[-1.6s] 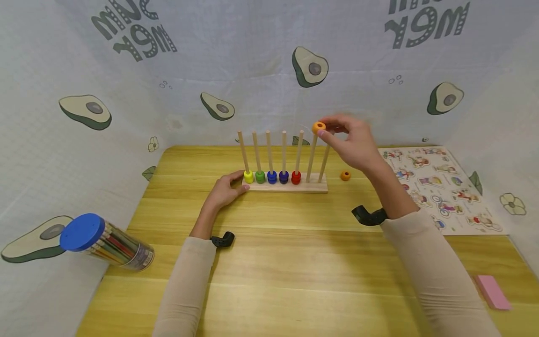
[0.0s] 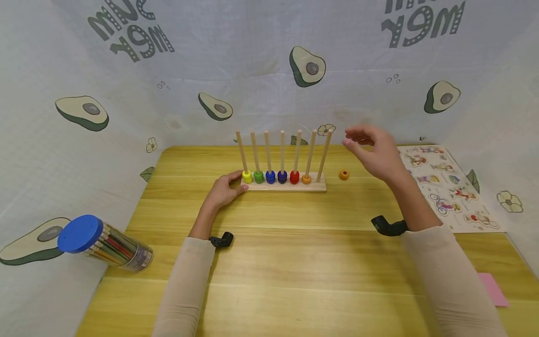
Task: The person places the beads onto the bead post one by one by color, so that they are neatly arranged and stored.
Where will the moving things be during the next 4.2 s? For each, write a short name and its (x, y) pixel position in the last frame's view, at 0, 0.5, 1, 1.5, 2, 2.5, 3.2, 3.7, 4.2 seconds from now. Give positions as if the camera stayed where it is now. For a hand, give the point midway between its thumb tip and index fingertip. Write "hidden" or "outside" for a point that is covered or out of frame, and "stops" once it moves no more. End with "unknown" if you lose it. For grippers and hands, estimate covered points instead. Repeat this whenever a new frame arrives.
orange wooden bead: (344, 174) (344, 174) (344, 174) (345, 173) (346, 172) (354, 154) (337, 127) (321, 128) (315, 129)
right hand: (355, 136) (358, 158) (355, 168) (353, 172) (355, 172) (364, 154) (347, 127) (331, 127) (325, 129)

